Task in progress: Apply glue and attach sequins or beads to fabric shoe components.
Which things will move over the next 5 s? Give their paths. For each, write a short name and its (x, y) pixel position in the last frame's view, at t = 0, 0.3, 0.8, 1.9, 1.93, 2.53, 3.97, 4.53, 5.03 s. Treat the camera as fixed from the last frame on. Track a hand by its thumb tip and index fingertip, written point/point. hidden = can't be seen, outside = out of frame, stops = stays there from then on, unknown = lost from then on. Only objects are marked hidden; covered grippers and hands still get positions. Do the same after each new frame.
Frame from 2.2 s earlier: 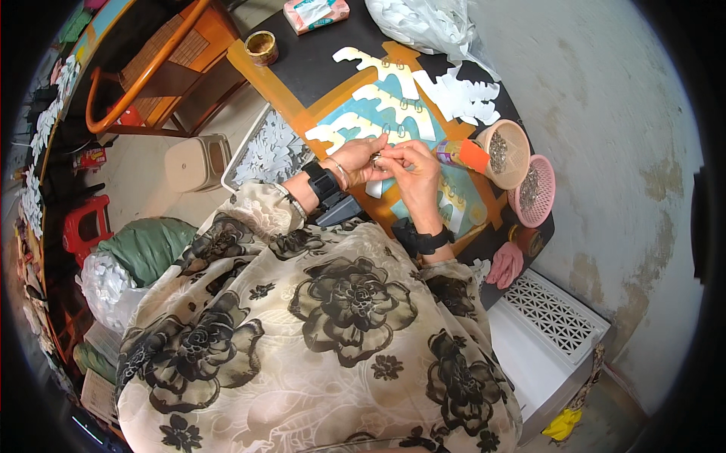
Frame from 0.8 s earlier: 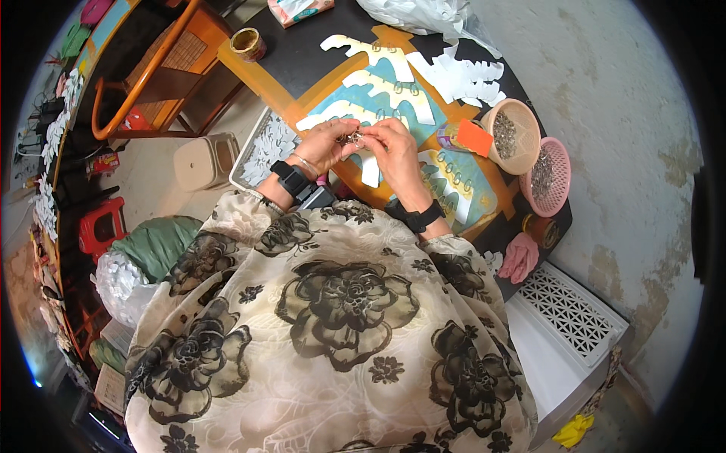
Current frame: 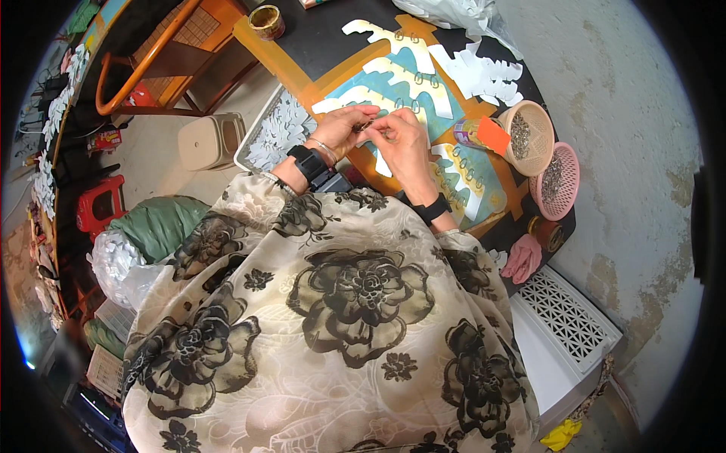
bunch of small metal rings: (364, 126) (356, 132) (350, 130) hidden hidden hidden (332, 112) (350, 118) hidden
oval metal ring: hidden hidden (357, 123) (362, 113) (362, 113) (356, 109) hidden hidden (369, 108)
oval metal ring: hidden hidden hidden hidden hidden hidden hidden (350, 113) (385, 82)
left hand: (367, 115)/(377, 110) (361, 120)/(372, 114) (350, 122)/(359, 116) (343, 117)/(343, 116) (339, 116)/(340, 114) (337, 131)/(353, 114) (344, 117)/(341, 96) (364, 128)/(366, 115) (362, 99)/(367, 93)
right hand: (371, 133)/(377, 129) (363, 134)/(373, 122) (355, 134)/(365, 123) (365, 114)/(368, 114) (364, 111)/(368, 111) (360, 106)/(366, 106) (341, 115)/(340, 110) (353, 117)/(358, 115) (388, 78)/(389, 76)

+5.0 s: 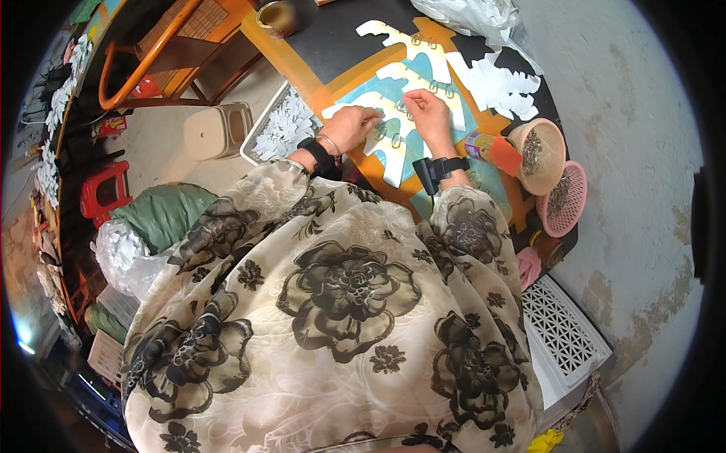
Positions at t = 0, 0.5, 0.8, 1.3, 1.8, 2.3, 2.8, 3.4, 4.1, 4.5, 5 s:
left hand: (376, 122)/(381, 116) (377, 133)/(389, 117) (384, 127)/(399, 109) (379, 126)/(395, 112) (391, 123)/(403, 111) (381, 93)/(388, 92) (374, 95)/(384, 105) (378, 92)/(386, 97) (369, 114)/(378, 105) stops
right hand: (403, 101)/(405, 98) (398, 101)/(400, 102) (408, 100)/(411, 100) (404, 104)/(407, 100) (410, 104)/(408, 96) (382, 118)/(384, 108) (392, 102)/(395, 99) (394, 94)/(396, 92) (387, 100)/(392, 97) stops

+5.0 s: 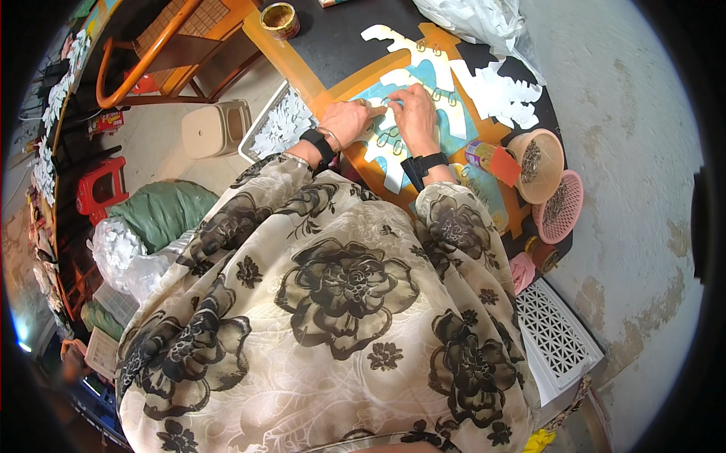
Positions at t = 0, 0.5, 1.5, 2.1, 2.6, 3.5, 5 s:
oval metal ring: hidden hidden (355, 123) (345, 130) (341, 133) (342, 129) (366, 132)
left hand: (368, 122)/(383, 111) (375, 98)/(383, 96) (322, 125)/(318, 124) (318, 129)/(315, 128) (318, 133)/(313, 130) (320, 142)/(337, 130) (335, 101)/(347, 109)
right hand: (393, 106)/(394, 99) (396, 135)/(404, 129) (358, 125)/(367, 119) (349, 129)/(356, 126) (345, 131)/(351, 129) (347, 127)/(353, 125) (372, 122)/(363, 118)

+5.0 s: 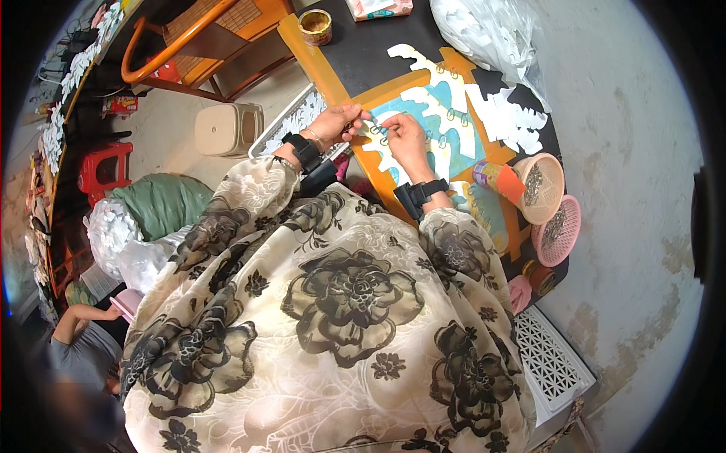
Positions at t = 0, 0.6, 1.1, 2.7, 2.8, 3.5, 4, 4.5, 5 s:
oval metal ring: hidden hidden hidden (471, 85) (470, 85) (462, 89) stops
left hand: (358, 107)/(369, 117) (364, 129)/(370, 126) (367, 130)/(370, 126) (450, 82)/(460, 85) (448, 84)/(459, 87) (441, 100)/(459, 93) (442, 109)/(456, 100) (442, 94)/(455, 92) (443, 101)/(457, 98)
right hand: (391, 132)/(383, 127) (392, 132)/(384, 128) (395, 127)/(389, 121) (474, 81)/(475, 80) (473, 81)/(474, 80) (464, 86)/(467, 85) (461, 92)/(467, 91) stops

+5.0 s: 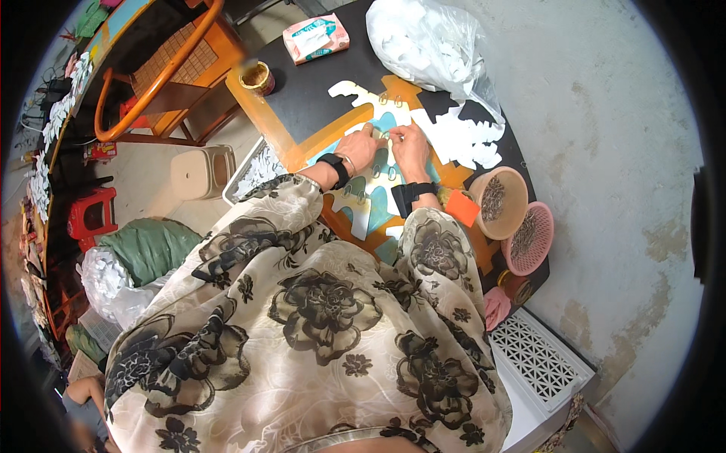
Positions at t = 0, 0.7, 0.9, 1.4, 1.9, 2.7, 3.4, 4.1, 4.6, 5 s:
oval metal ring: hidden hidden hidden hidden hidden hidden hidden hidden (354, 97) (369, 72)
left hand: (369, 151)/(385, 143) (370, 133)/(375, 129) (364, 135)/(370, 136) (366, 139)/(364, 139) (353, 144)/(365, 135) (350, 148)/(370, 134) (361, 123)/(370, 121) (349, 112)/(364, 122) (353, 89)/(353, 91) (368, 65)/(368, 63)
right hand: (393, 137)/(394, 132) (371, 139)/(370, 135) (370, 133)/(371, 130) (369, 137)/(373, 135) (381, 129)/(384, 127) (378, 126)/(383, 122) (382, 125)/(383, 121) (357, 141)/(361, 135) (354, 106)/(361, 103) (365, 99)/(374, 84)

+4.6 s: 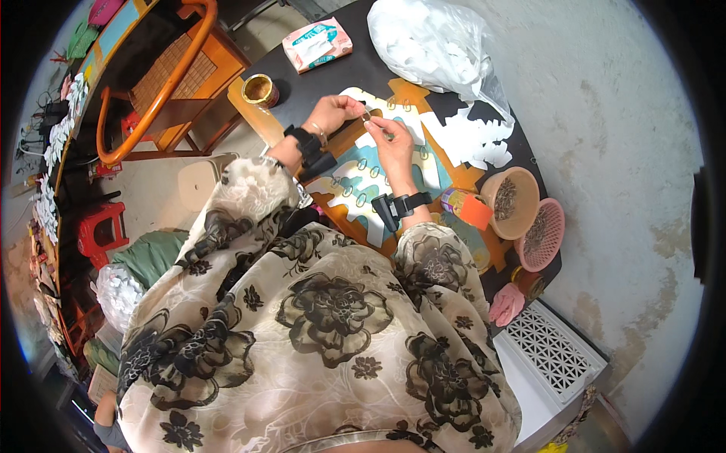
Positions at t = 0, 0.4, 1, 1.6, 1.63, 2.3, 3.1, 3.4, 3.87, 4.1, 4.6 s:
oval metal ring: (366, 116) (378, 87) (380, 85) stops
oval metal ring: hidden hidden hidden hidden hidden hidden hidden hidden (371, 96) (375, 84) (371, 78)
left hand: (364, 108)/(364, 109) (377, 79)/(377, 77) (379, 77)/(381, 75) (377, 78)/(379, 74) (377, 78)/(379, 74) (375, 77)/(379, 74) (367, 76)/(369, 74) (367, 80)/(363, 78) (370, 100)/(369, 96) (372, 88)/(376, 85) (370, 72)/(371, 72)
right hand: (368, 127)/(374, 123) (378, 118)/(385, 101) (373, 103)/(382, 87) (371, 101)/(379, 86) (371, 101)/(379, 86) (369, 102)/(377, 85) (371, 96)/(376, 82) (372, 93)/(377, 83) (375, 98)/(376, 96) (380, 91)/(384, 85) (373, 96)/(375, 80)

